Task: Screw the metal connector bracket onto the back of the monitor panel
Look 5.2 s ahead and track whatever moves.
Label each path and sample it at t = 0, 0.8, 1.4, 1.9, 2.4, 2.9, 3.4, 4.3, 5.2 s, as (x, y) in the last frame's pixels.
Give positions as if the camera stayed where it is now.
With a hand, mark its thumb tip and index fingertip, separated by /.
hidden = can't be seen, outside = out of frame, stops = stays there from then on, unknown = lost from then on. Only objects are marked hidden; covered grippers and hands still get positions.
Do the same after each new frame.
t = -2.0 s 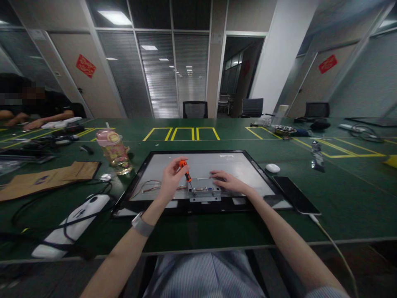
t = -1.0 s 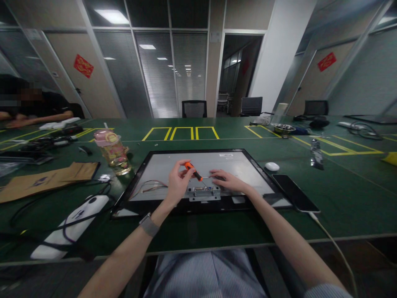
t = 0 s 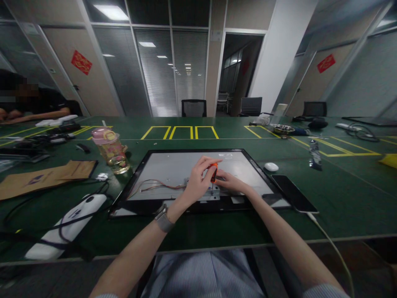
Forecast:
orange and black screwdriver: (214, 176) (206, 176) (209, 176) (208, 176) stops
left hand: (215, 166)/(223, 163) (206, 164)/(210, 163) (207, 168)/(213, 163) (204, 165)/(208, 160) (202, 164)/(207, 161) (203, 165)/(204, 162) (203, 164)/(207, 162) stops

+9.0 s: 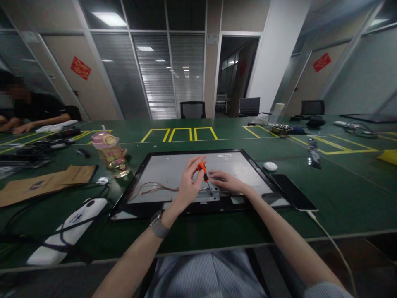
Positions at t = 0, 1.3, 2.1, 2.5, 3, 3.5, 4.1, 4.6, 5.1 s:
orange and black screwdriver: (205, 176) (206, 176) (210, 175) (209, 175) (207, 175) (207, 175) (207, 175) (206, 173) (181, 169)
left hand: (203, 170)/(207, 158) (200, 167)/(204, 160) (206, 172)/(207, 157) (205, 172)/(206, 157) (203, 171)/(206, 157) (204, 173)/(205, 156) (207, 172)/(207, 158) (203, 170)/(199, 154) (179, 172)/(184, 167)

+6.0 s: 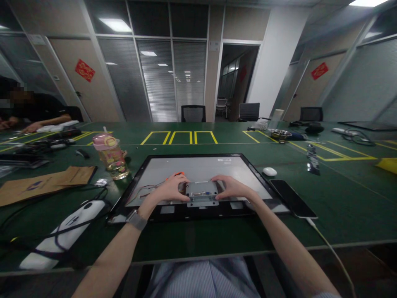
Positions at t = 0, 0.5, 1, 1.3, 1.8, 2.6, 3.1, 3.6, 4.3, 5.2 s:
metal connector bracket: (202, 195) (202, 190) (202, 187) (201, 187) (203, 189) (202, 191) stops
left hand: (188, 201)/(191, 185) (188, 195)/(190, 180) (188, 191)/(190, 177) (188, 192)/(191, 178) (188, 195)/(189, 180) (188, 198)/(190, 182) (187, 199)/(190, 183) (187, 201)/(190, 184) (184, 181)/(182, 173) (192, 198)/(199, 180)
right hand: (217, 199)/(211, 181) (216, 193)/(211, 178) (214, 190)/(209, 176) (214, 191)/(210, 176) (217, 193)/(212, 177) (219, 196)/(212, 179) (219, 198)/(213, 180) (217, 200)/(212, 182) (214, 192)/(209, 181) (213, 198)/(207, 184)

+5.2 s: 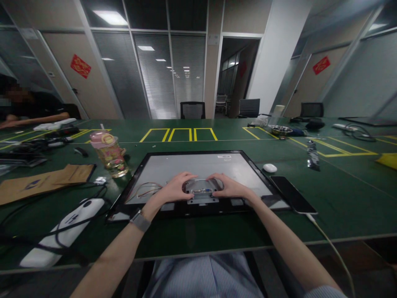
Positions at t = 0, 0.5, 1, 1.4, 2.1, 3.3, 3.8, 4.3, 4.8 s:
orange and black screwdriver: hidden hidden (182, 179) (180, 179) (179, 173) (221, 178) (221, 179) (219, 179) (216, 178)
left hand: (192, 196)/(199, 177) (192, 190)/(199, 177) (182, 175)/(186, 172) (179, 176)/(176, 176) (177, 176)/(176, 177) (189, 182)/(194, 181) stops
right hand: (213, 195)/(207, 181) (213, 195)/(207, 183) (212, 196)/(206, 182) (212, 197)/(206, 183) (211, 176)/(208, 179) (226, 171)/(229, 160) (222, 173)/(224, 163) (221, 174)/(223, 165) (220, 173)/(220, 162)

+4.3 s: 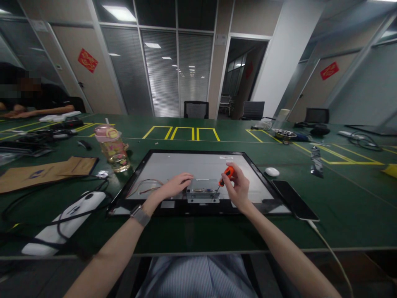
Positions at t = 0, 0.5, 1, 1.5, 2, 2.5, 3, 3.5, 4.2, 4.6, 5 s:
right hand: (223, 175)/(225, 166) (222, 174)/(222, 163) (228, 172)/(224, 162) (228, 172)/(224, 160) (230, 171)/(224, 161) (230, 169)/(224, 161) (234, 167)/(226, 162) (232, 168)/(225, 162) (232, 167)/(226, 158) (225, 173)/(224, 164) (229, 170)/(225, 157)

